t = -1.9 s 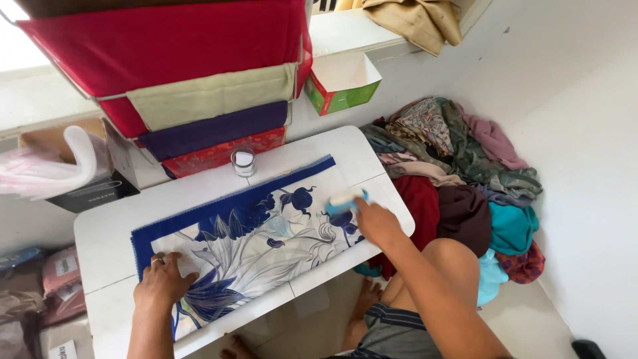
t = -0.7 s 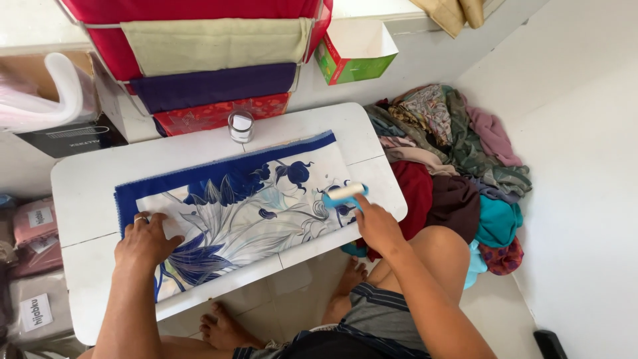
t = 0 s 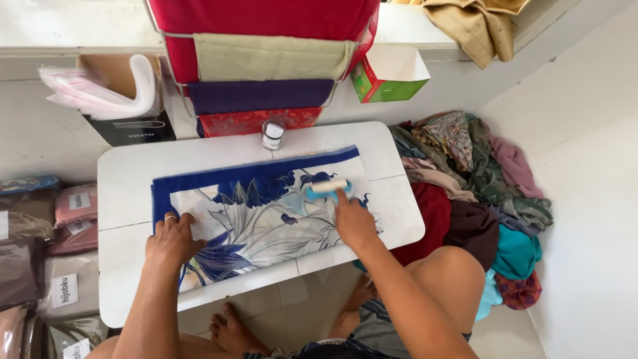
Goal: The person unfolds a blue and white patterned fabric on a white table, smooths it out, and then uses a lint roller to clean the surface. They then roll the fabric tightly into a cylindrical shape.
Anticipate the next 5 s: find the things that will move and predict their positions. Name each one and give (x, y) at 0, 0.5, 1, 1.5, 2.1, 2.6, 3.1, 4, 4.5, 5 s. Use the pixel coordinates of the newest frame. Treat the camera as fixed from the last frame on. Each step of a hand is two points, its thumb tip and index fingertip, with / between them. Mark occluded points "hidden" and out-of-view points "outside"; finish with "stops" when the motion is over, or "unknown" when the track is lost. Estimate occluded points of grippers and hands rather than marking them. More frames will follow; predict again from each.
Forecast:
blue-handled lint roller: (330, 190) (338, 219) (320, 165) (343, 249) (313, 166) (322, 247) (281, 168) (279, 176) (322, 248) (198, 260)
left hand: (201, 243)/(189, 222) (202, 238)/(188, 221) (198, 237)/(186, 220) (198, 238)/(186, 223) (198, 239)/(188, 224) (203, 243)/(192, 221) (202, 241)/(192, 221) (189, 259)/(193, 216) (183, 250)/(192, 217) (180, 222)/(175, 199)
right hand: (338, 206)/(338, 191) (349, 233)/(348, 219) (328, 181)/(329, 168) (355, 267)/(354, 248) (321, 181)/(322, 168) (335, 265)/(336, 243) (286, 185)/(289, 171) (286, 195)/(287, 179) (345, 256)/(331, 238) (230, 255)/(206, 247)

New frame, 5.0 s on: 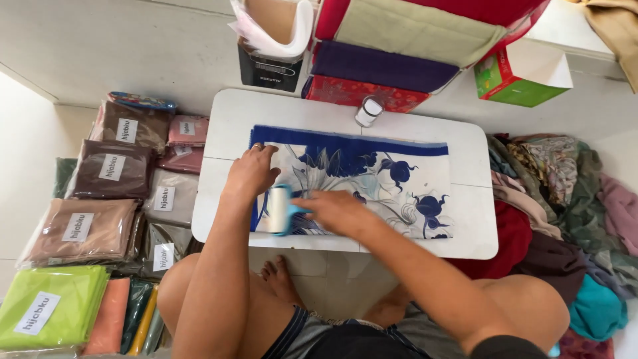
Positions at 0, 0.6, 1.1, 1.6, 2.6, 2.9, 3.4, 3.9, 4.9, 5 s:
blue-handled lint roller: (283, 209) (264, 214) (383, 181) (267, 176) (368, 157) (272, 147) (352, 155) (460, 168) (449, 233) (449, 230)
left hand: (274, 172)/(274, 150) (272, 174)/(269, 154) (268, 177)/(262, 156) (267, 166)/(254, 148) (254, 171)/(253, 156) (251, 165)/(249, 148) (263, 189)/(267, 164) (286, 188)/(288, 157) (303, 195)/(300, 153) (303, 195)/(299, 153)
right hand: (311, 214)/(292, 201) (289, 220)/(273, 205) (407, 191)/(393, 178) (291, 179)/(275, 165) (393, 160)/(378, 147) (300, 152)/(283, 137) (382, 161)/(368, 146) (483, 181)/(475, 164) (461, 248)/(462, 236) (460, 246)/(460, 234)

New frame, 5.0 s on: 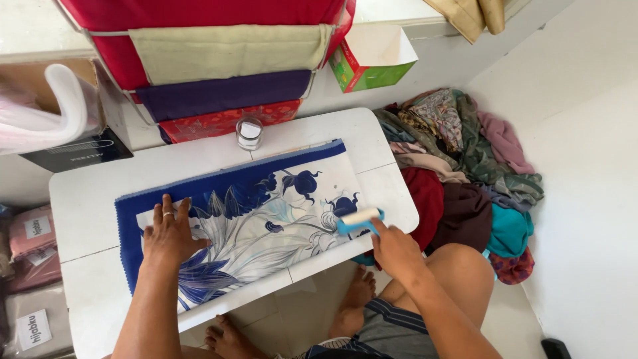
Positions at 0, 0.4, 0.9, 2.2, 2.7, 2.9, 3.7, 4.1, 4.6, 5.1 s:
blue-handled lint roller: (361, 220) (346, 178) (337, 234) (294, 213) (294, 217) (315, 262) (263, 246) (225, 180) (272, 262) (195, 215)
left hand: (207, 242)/(184, 198) (205, 240)/(184, 197) (214, 259)/(195, 209) (202, 272)/(179, 214) (204, 265)/(176, 219) (203, 267)/(177, 218) (190, 263)/(165, 226) (181, 257)/(160, 227) (173, 251)/(159, 225) (144, 250)/(139, 223)
right hand: (374, 233)/(373, 219) (357, 198)/(357, 184) (350, 252)/(350, 234) (304, 232)/(304, 213) (303, 242)/(305, 220) (325, 286)/(326, 263) (276, 263)/(276, 238) (232, 204)/(237, 180) (299, 278)/(288, 254) (224, 205)/(202, 204)

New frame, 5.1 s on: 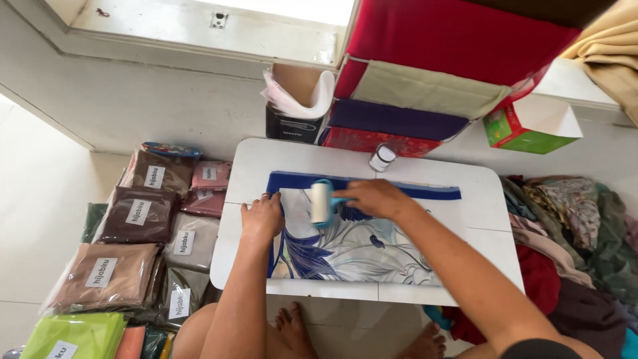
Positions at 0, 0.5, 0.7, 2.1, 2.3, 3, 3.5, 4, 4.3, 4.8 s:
blue-handled lint roller: (325, 202) (324, 195) (359, 195) (336, 255) (404, 260) (530, 195) (529, 152) (558, 135) stops
left hand: (272, 216)/(275, 195) (259, 210)/(260, 189) (266, 206)/(266, 185) (280, 253)/(289, 209) (277, 269)/(292, 213) (278, 216)/(288, 202) (286, 188)/(282, 157) (295, 210)/(298, 185) (301, 193)/(310, 172) (288, 193)/(289, 182)
right hand: (350, 203)/(333, 196) (346, 196)/(330, 188) (378, 196)/(363, 188) (364, 264)/(350, 252) (430, 267)/(416, 256) (559, 240)/(560, 206) (539, 169)/(559, 141) (447, 204)/(447, 184) (436, 200)/(432, 179) (444, 205)/(441, 195)

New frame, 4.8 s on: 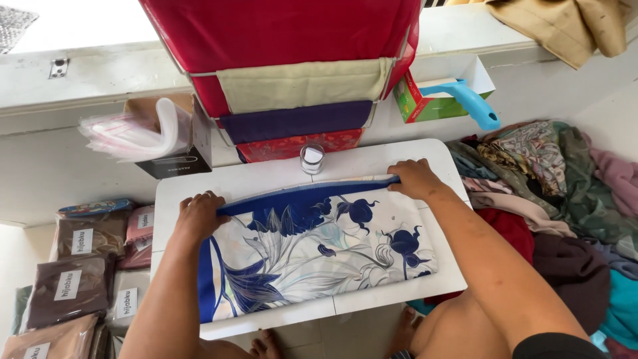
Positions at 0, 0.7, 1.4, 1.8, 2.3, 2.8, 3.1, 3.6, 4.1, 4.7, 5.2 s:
blue and white floral fabric: (319, 244) (323, 284) (318, 206) (317, 235) stops
blue-handled lint roller: (455, 93) (455, 93) (455, 93) (455, 93) (455, 93) (455, 93) (446, 97) (408, 201) (397, 177) (394, 200) (411, 241)
left hand: (224, 219)/(224, 208) (178, 292)/(176, 295) (179, 265)/(185, 252) (218, 308)/(220, 300) (223, 294)/(228, 242) (241, 269)/(243, 235) (265, 255)/(270, 223) (229, 263)/(234, 236) (246, 251)/(250, 210) (242, 265)/(241, 213) (239, 271)/(240, 214)
right hand: (392, 186)/(387, 176) (482, 238)/(481, 235) (466, 220)/(459, 210) (437, 270)/(431, 259) (419, 240)/(398, 202) (426, 179)/(429, 170) (454, 111)/(470, 77) (437, 205)/(438, 185) (414, 198)/(413, 180) (415, 208)/(418, 198) (434, 242)/(428, 223)

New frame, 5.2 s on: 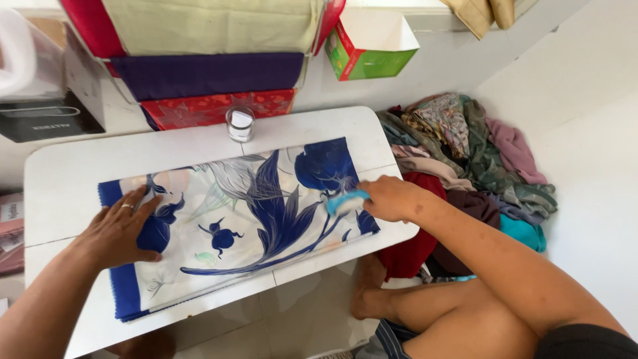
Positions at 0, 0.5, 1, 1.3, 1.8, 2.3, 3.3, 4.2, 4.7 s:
blue-handled lint roller: (348, 202) (355, 197) (307, 205) (297, 222) (314, 218) (364, 194) (320, 182) (249, 174) (343, 154)
left hand: (160, 261)/(157, 196) (164, 266)/(157, 195) (167, 280)/(162, 202) (164, 289)/(160, 208) (159, 296)/(151, 215) (157, 285)/(145, 211) (148, 289)/(141, 213) (151, 278)/(140, 212) (163, 262)/(148, 209)
right hand: (368, 201)/(362, 185) (375, 213)/(373, 197) (345, 212)/(321, 198) (344, 220)/(313, 213) (360, 211)/(330, 208) (401, 185)/(374, 179) (357, 179)/(334, 169) (277, 165)/(257, 162) (367, 149)/(350, 142)

